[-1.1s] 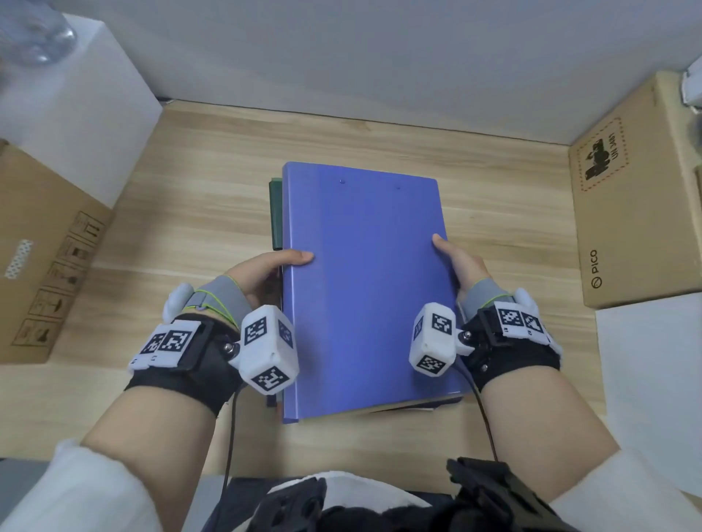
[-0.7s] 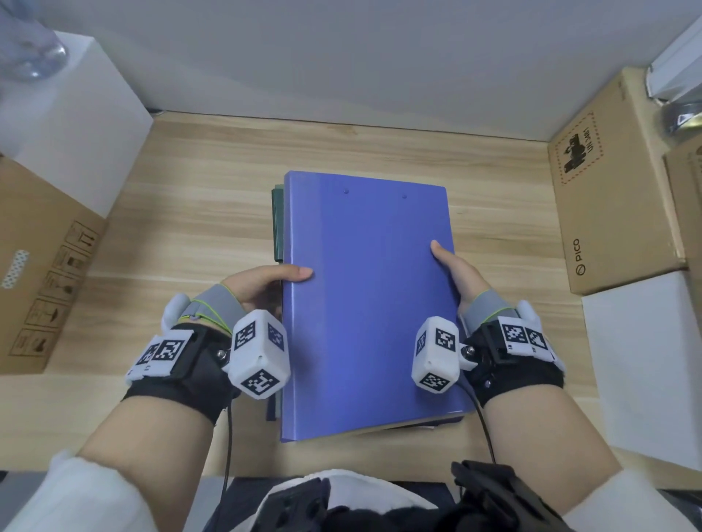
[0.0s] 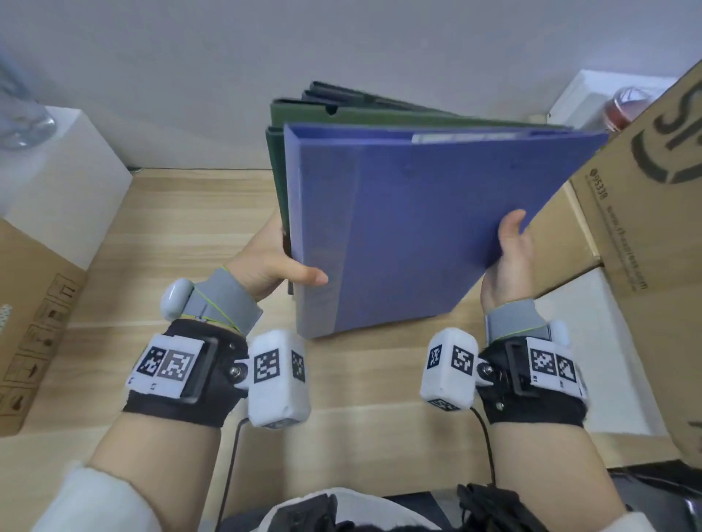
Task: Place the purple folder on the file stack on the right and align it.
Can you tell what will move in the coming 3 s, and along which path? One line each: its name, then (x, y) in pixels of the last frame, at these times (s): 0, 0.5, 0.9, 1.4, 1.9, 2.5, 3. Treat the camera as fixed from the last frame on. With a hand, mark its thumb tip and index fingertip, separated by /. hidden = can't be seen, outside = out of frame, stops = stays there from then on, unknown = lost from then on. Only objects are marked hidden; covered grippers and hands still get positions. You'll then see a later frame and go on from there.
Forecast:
stack of folders with purple cover: (408, 219) (410, 233) (426, 229) (427, 233) (441, 219) (452, 220) (456, 217)
left hand: (326, 282)/(326, 218) (329, 314)/(331, 247) (355, 317)/(354, 250) (343, 324)/(338, 282) (385, 261)/(382, 227) (431, 231)/(428, 234) (447, 229)/(428, 235)
right hand: (509, 206)/(498, 197) (447, 267)/(472, 230) (468, 265)/(495, 222) (434, 307)/(456, 268) (466, 253)/(479, 231) (478, 233)/(487, 226) (483, 234)/(481, 219)

